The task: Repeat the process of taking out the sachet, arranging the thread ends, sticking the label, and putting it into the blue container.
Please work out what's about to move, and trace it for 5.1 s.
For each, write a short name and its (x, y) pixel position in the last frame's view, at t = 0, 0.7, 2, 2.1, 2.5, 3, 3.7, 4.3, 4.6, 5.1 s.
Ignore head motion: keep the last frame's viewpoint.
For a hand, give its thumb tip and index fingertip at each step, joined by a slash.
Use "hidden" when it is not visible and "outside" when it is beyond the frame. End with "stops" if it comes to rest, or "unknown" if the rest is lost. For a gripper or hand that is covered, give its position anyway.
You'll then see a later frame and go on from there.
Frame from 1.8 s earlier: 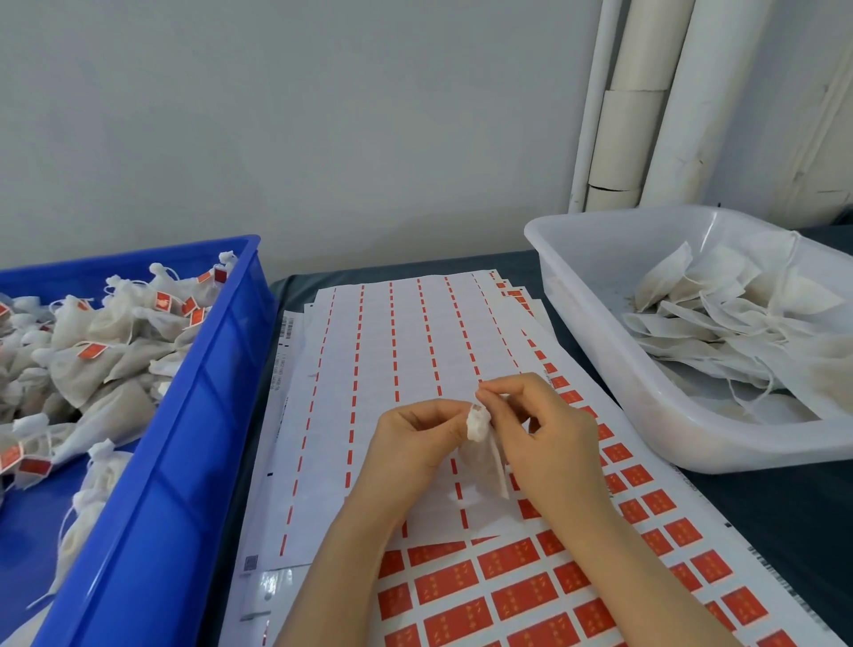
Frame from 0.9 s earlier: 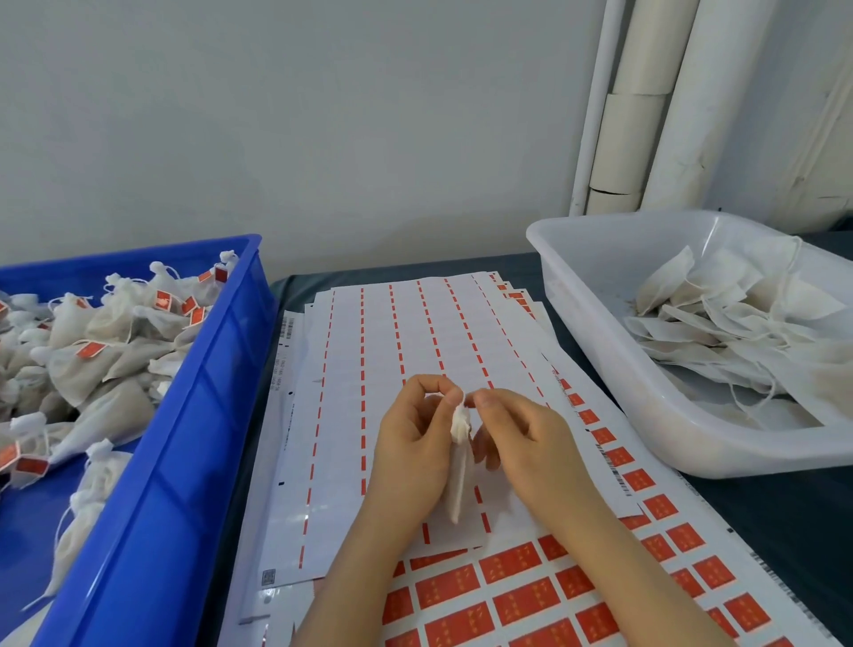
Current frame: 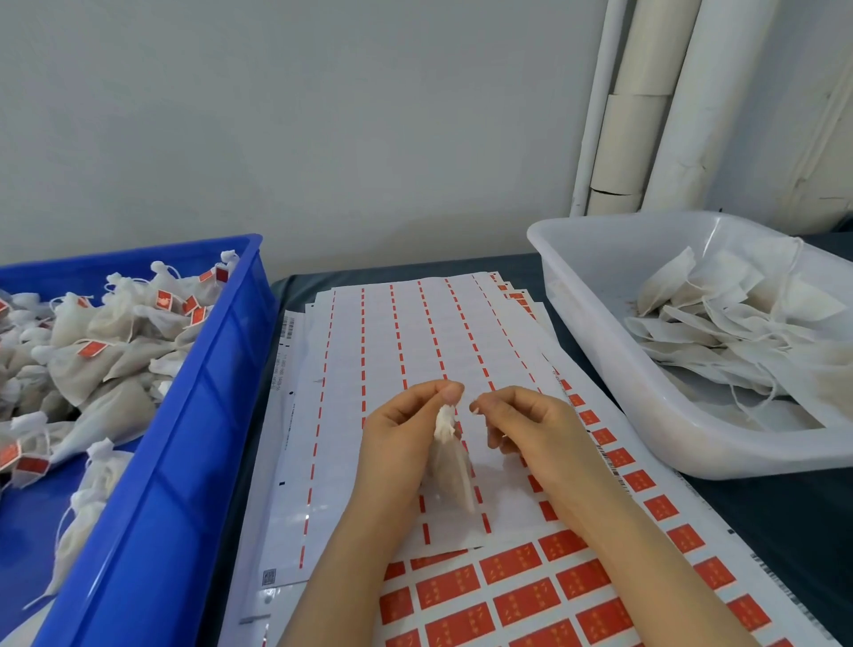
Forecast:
white drawstring sachet: (450, 460) (455, 467) (474, 468) (476, 468) (482, 477) (524, 523) (521, 540) (521, 539) stops
left hand: (455, 383)/(464, 380) (458, 387)/(477, 391) (520, 431)/(502, 365) (521, 432)/(505, 367) (523, 447)/(518, 393) (520, 434)/(532, 466) (521, 431)/(532, 437) (497, 417)/(508, 426) (498, 412)/(504, 423) (501, 419)/(508, 436)
right hand: (478, 391)/(471, 408) (465, 401)/(462, 409) (525, 383)/(525, 386) (531, 380)/(529, 385) (535, 376)/(533, 384) (501, 376)/(491, 383) (515, 383)/(488, 389) (495, 391)/(476, 398) (518, 364)/(504, 360) (546, 458)/(556, 423)

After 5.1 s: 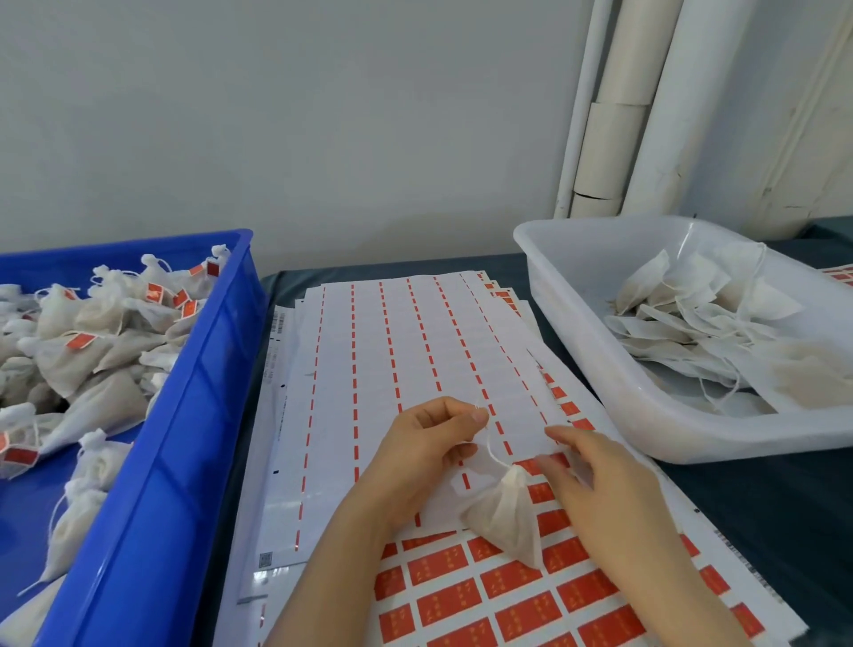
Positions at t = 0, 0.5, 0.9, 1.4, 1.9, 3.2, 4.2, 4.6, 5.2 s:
white drawstring sachet: (508, 515) (500, 533) (432, 526) (435, 529) (438, 529) (448, 532) (465, 519) stops
small red sticker label: hidden (523, 471) (523, 471) (521, 473) (522, 474) (561, 420) (477, 393) (467, 388) (458, 398)
left hand: (488, 409)/(494, 425) (496, 433)/(499, 448) (493, 427)/(493, 445) (493, 428)/(496, 446) (500, 432)/(497, 445) (480, 408)/(495, 409) (451, 382)/(465, 383) stops
right hand: (530, 446)/(539, 414) (506, 472)/(519, 428) (509, 466)/(517, 435) (511, 463)/(514, 438) (520, 463)/(521, 451) (585, 441)/(579, 450) (484, 380)/(469, 368) (476, 386)/(461, 348) (455, 388)/(465, 346)

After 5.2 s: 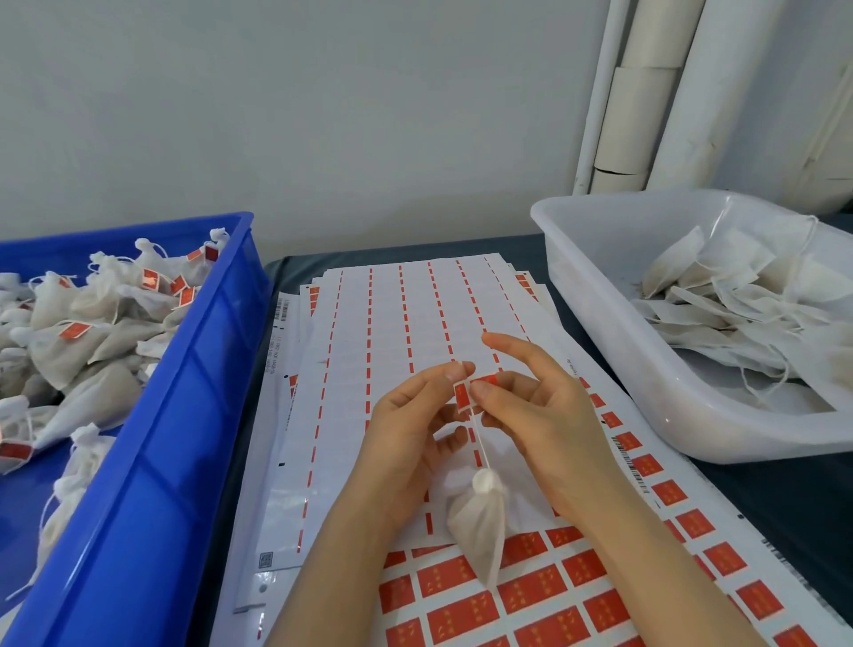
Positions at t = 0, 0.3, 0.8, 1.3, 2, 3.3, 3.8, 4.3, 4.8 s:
white drawstring sachet: (480, 524) (480, 524) (482, 520) (486, 510) (485, 500) stops
left hand: (464, 369)/(482, 369) (465, 371)/(484, 371) (485, 377)/(492, 359) (464, 374)/(460, 348) (455, 371)/(481, 366) (462, 376)/(479, 365) (464, 376)/(482, 367) (461, 372)/(478, 365) (460, 375)/(468, 381)
right hand: (468, 380)/(480, 333) (469, 380)/(479, 337) (481, 373)/(484, 346) (483, 371)/(479, 368) (475, 378)/(461, 357) (479, 380)/(515, 352) (478, 377)/(515, 355) (466, 383)/(472, 364) (475, 377)/(473, 371)

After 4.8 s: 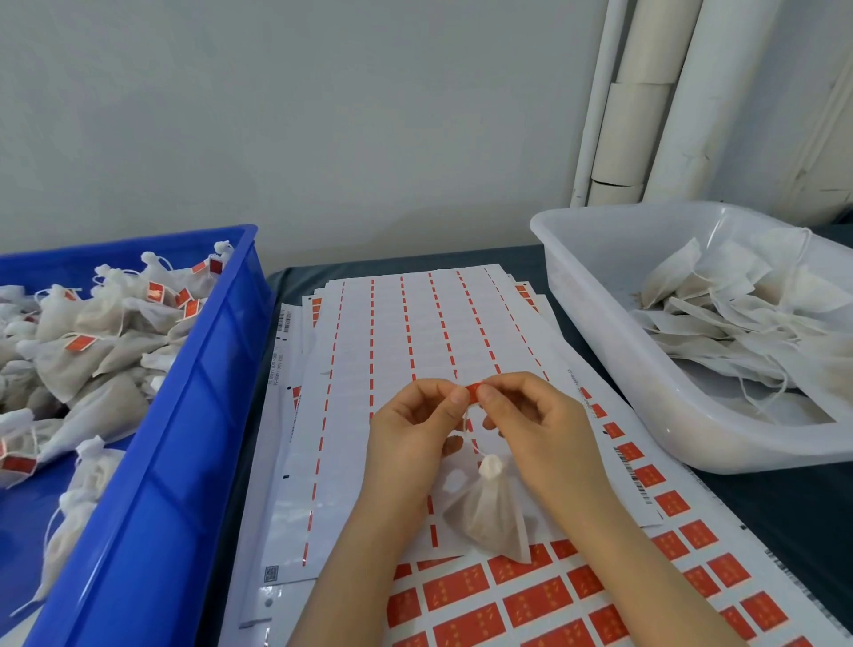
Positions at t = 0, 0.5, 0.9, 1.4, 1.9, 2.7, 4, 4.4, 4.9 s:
white drawstring sachet: (490, 511) (489, 513) (490, 511) (490, 512) (478, 488) (486, 431) (85, 433) hidden hidden
small red sticker label: (473, 392) (463, 403) (475, 396) (477, 395) (423, 373) hidden hidden hidden hidden
mostly peeled label sheet: (431, 400) (431, 400) (431, 400) (431, 400) (431, 400) (431, 400) (431, 400) (431, 400) (441, 387)
left hand: (464, 386)/(472, 392) (457, 403)/(466, 414) (467, 389)/(476, 391) (467, 381)/(480, 384) (406, 367)/(424, 377) (486, 390)/(478, 373) (77, 466)/(99, 396) (473, 447)/(483, 407) (520, 525)/(467, 437)
right hand: (478, 388)/(477, 383) (466, 403)/(463, 411) (477, 387)/(475, 390) (481, 384)/(477, 383) (448, 452)/(434, 447) (490, 394)/(471, 370) (477, 404)/(459, 400) (510, 386)/(488, 390) (678, 300)/(666, 317)

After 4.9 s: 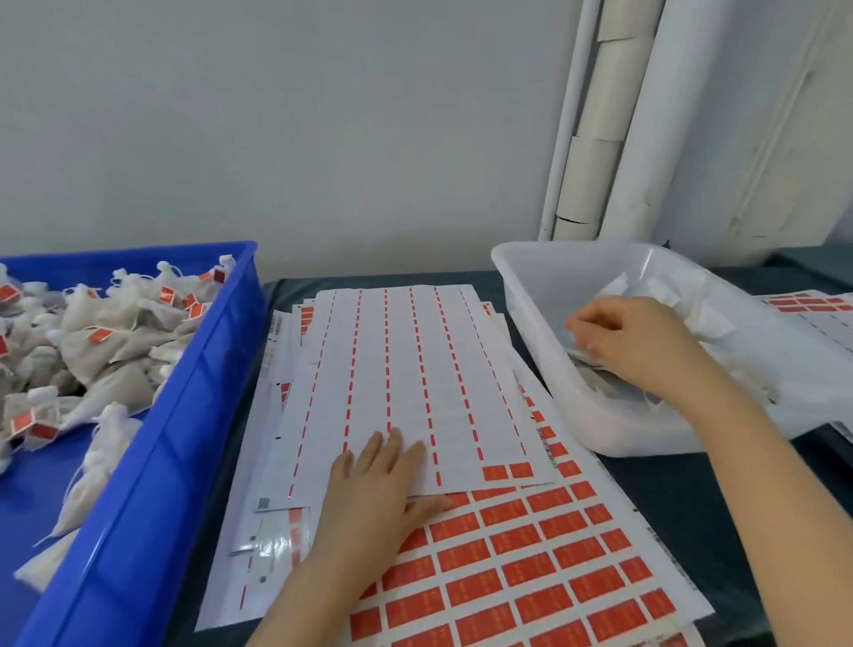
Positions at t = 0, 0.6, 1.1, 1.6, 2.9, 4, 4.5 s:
white drawstring sachet: hidden (599, 383) (581, 314) (434, 406) (422, 429) (415, 432) (412, 415)
mostly peeled label sheet: (403, 383) (423, 402) stops
left hand: (453, 488)/(420, 424) (471, 513)/(462, 478) (450, 404)/(450, 391) (449, 403)/(450, 410) (438, 384)/(442, 378) (428, 395)/(436, 394) (438, 396)/(436, 387)
right hand: (574, 320)/(567, 333) (622, 389)/(620, 394) (575, 259)/(570, 271) (435, 374)/(427, 366) (445, 389)/(438, 389) (471, 373)/(462, 377) (477, 374)/(488, 387)

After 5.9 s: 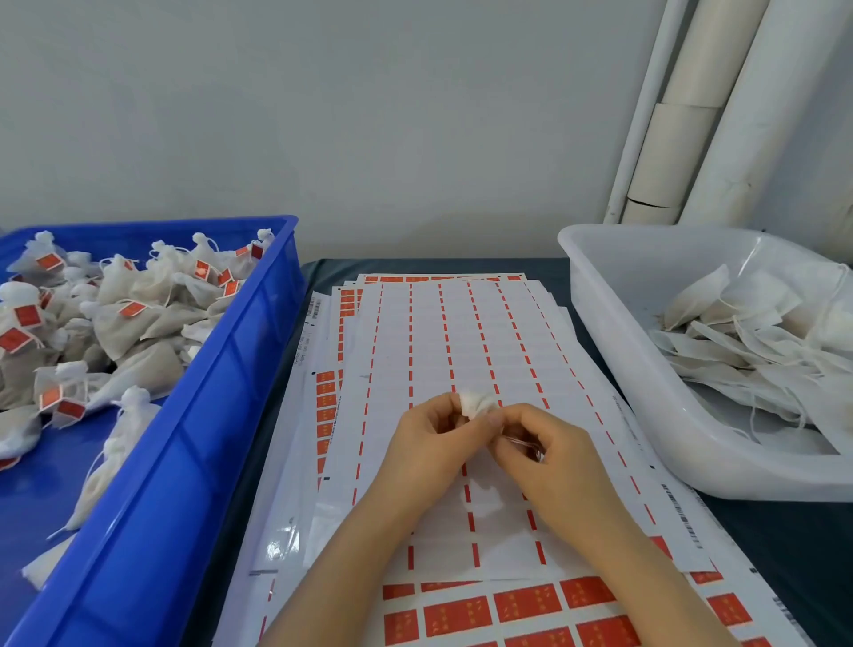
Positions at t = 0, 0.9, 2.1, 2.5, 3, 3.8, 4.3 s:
white drawstring sachet: (477, 424) (449, 414) (464, 423) (467, 431) (481, 462) (467, 456) (479, 480)
left hand: (502, 404)/(507, 403) (465, 405)/(464, 405) (450, 382)/(465, 398) (455, 379)/(475, 383) (479, 395)/(501, 422) (459, 396)/(476, 403) (483, 403)/(494, 402)
right hand: (480, 432)/(476, 427) (477, 436)/(477, 436) (471, 428)/(470, 424) (456, 438)/(457, 433) (486, 417)/(489, 409) (492, 421)/(472, 397) (487, 409)/(475, 393)

